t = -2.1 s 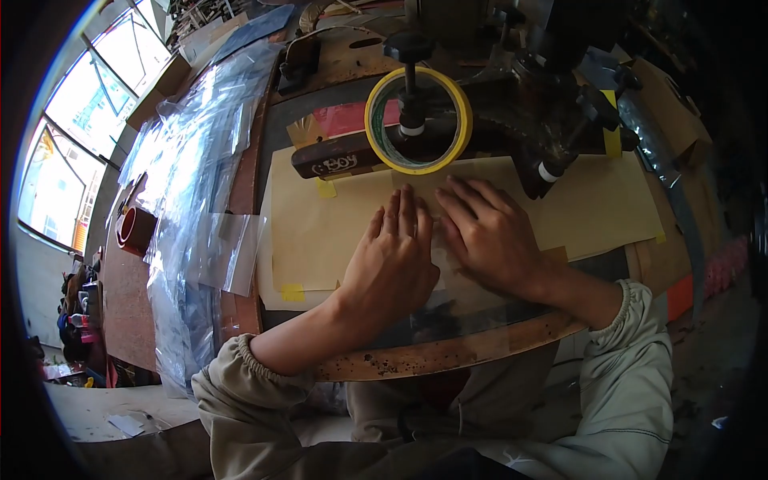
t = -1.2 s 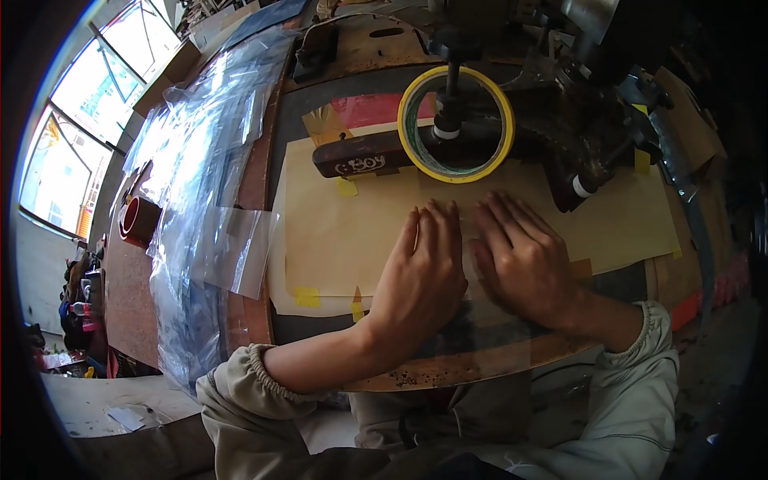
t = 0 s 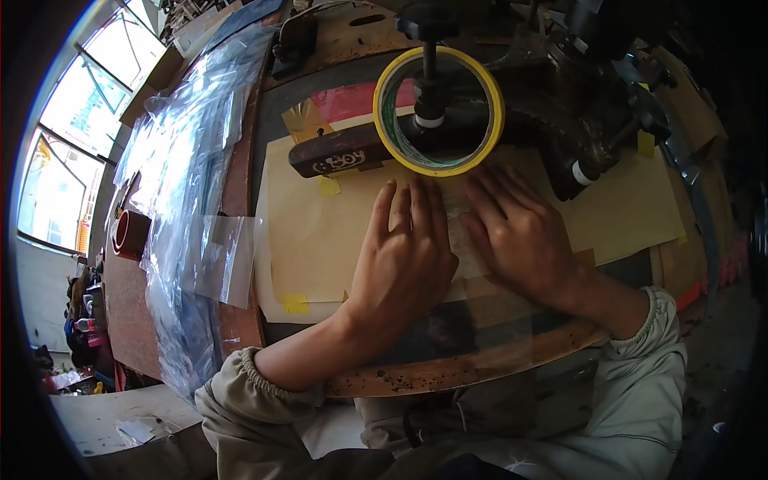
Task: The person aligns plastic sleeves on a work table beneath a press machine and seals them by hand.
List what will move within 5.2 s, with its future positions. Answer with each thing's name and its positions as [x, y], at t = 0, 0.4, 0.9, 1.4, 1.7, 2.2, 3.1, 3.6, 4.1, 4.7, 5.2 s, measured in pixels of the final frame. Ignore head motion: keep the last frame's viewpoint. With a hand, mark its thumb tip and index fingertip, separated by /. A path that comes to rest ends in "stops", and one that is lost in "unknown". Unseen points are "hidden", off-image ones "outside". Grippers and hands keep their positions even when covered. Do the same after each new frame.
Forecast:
clear plastic sleeve: [466, 271] [466, 272] [465, 272] [464, 272] [463, 272] [462, 275] [477, 352] [475, 359] stops
left hand: [431, 243]/[426, 186] [436, 244]/[426, 186] [431, 239]/[426, 185] [430, 242]/[427, 186] [432, 242]/[427, 186] [436, 242]/[424, 185] [456, 371]/[449, 346] [456, 383]/[458, 350] stops
right hand: [469, 217]/[475, 180] [467, 218]/[473, 178] [464, 218]/[473, 179] [464, 219]/[472, 178] [463, 219]/[472, 177] [462, 219]/[473, 177] [500, 368]/[499, 340] [506, 377]/[498, 339] stops

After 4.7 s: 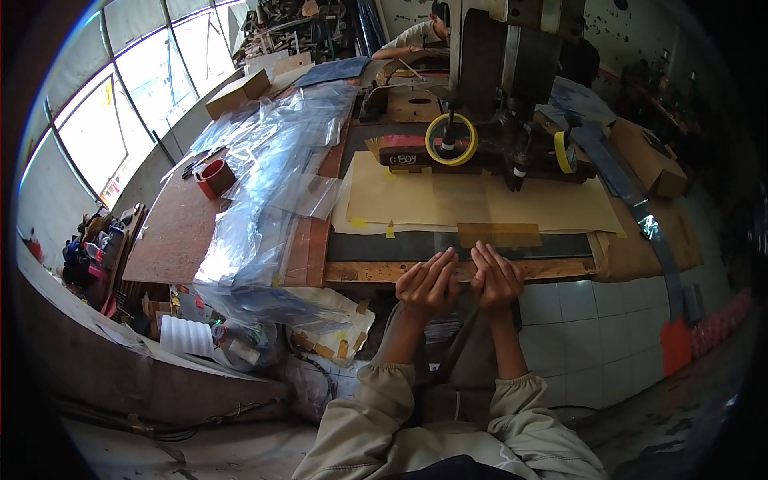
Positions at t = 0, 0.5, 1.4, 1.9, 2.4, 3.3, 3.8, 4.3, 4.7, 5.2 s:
clear plastic sleeve: [462, 257] [463, 257] [462, 257] [464, 255] [458, 249] [454, 262] [454, 273] [450, 269] [458, 292] [456, 351]
left hand: [449, 270]/[453, 259] [449, 270]/[453, 259] [448, 270]/[452, 259] [447, 273]/[454, 258] [436, 304]/[425, 297] [446, 330]/[453, 330] [436, 341]/[439, 344] [433, 341]/[438, 343] [431, 328]/[421, 312] [466, 375]/[456, 342]
right hand: [482, 267]/[476, 250] [481, 267]/[476, 250] [481, 267]/[476, 250] [481, 267]/[476, 250] [454, 287]/[467, 253] [507, 288]/[496, 292] [461, 331]/[461, 329] [468, 295]/[466, 261] [499, 261]/[494, 255] [459, 323]/[454, 318]

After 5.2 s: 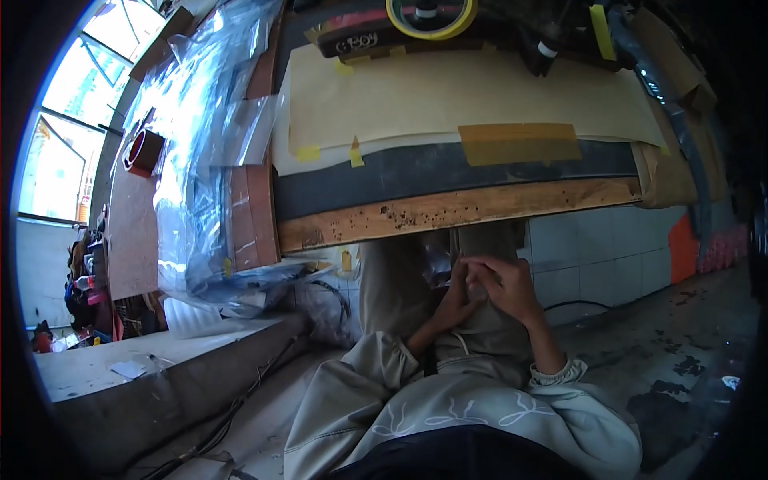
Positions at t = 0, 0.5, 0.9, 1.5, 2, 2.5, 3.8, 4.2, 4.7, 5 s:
clear plastic sleeve: [470, 283] [435, 256] hidden hidden hidden hidden hidden hidden hidden hidden
clear plastic sleeve: hidden hidden hidden hidden hidden hidden [458, 297] [459, 200] [460, 216] [471, 280]
left hand: [483, 300]/[468, 260] [464, 252]/[464, 243] [468, 266]/[467, 258] [463, 264]/[462, 256] [463, 266]/[459, 263] [395, 270]/[392, 269] [453, 271]/[442, 263] [421, 121]/[416, 125] [450, 158]/[395, 51] [478, 191]/[466, 62]
right hand: [474, 264]/[466, 256] [542, 228]/[541, 219] [537, 213]/[548, 194] [541, 211]/[543, 195] [544, 212]/[544, 196] [540, 215]/[539, 201] [510, 265]/[482, 191] [530, 166]/[519, 134] [526, 171]/[512, 146] [472, 227]/[467, 189]

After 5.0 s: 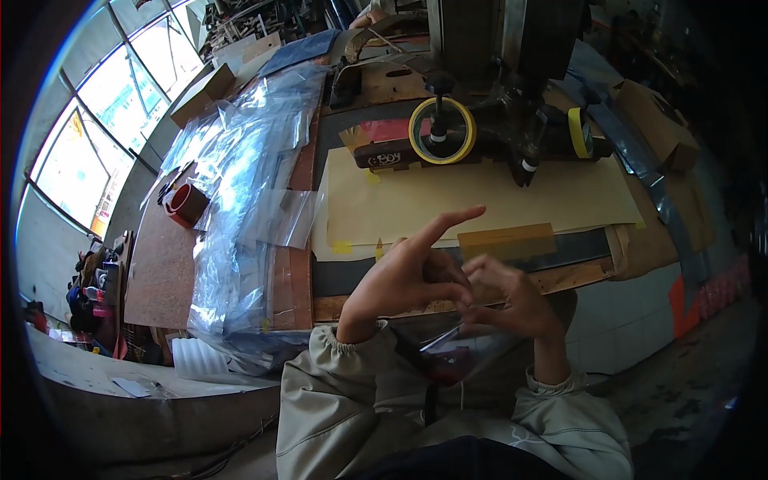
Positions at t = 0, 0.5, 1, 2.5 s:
clear plastic sleeve: [458, 346] [485, 348] [468, 345] [445, 340]
left hand: [464, 287]/[462, 197] [457, 353]/[455, 319] [444, 352]/[444, 317] [409, 317]/[401, 286]
right hand: [461, 311]/[459, 284] [502, 270]/[498, 280] [474, 303]/[481, 259] [489, 331]/[483, 332]

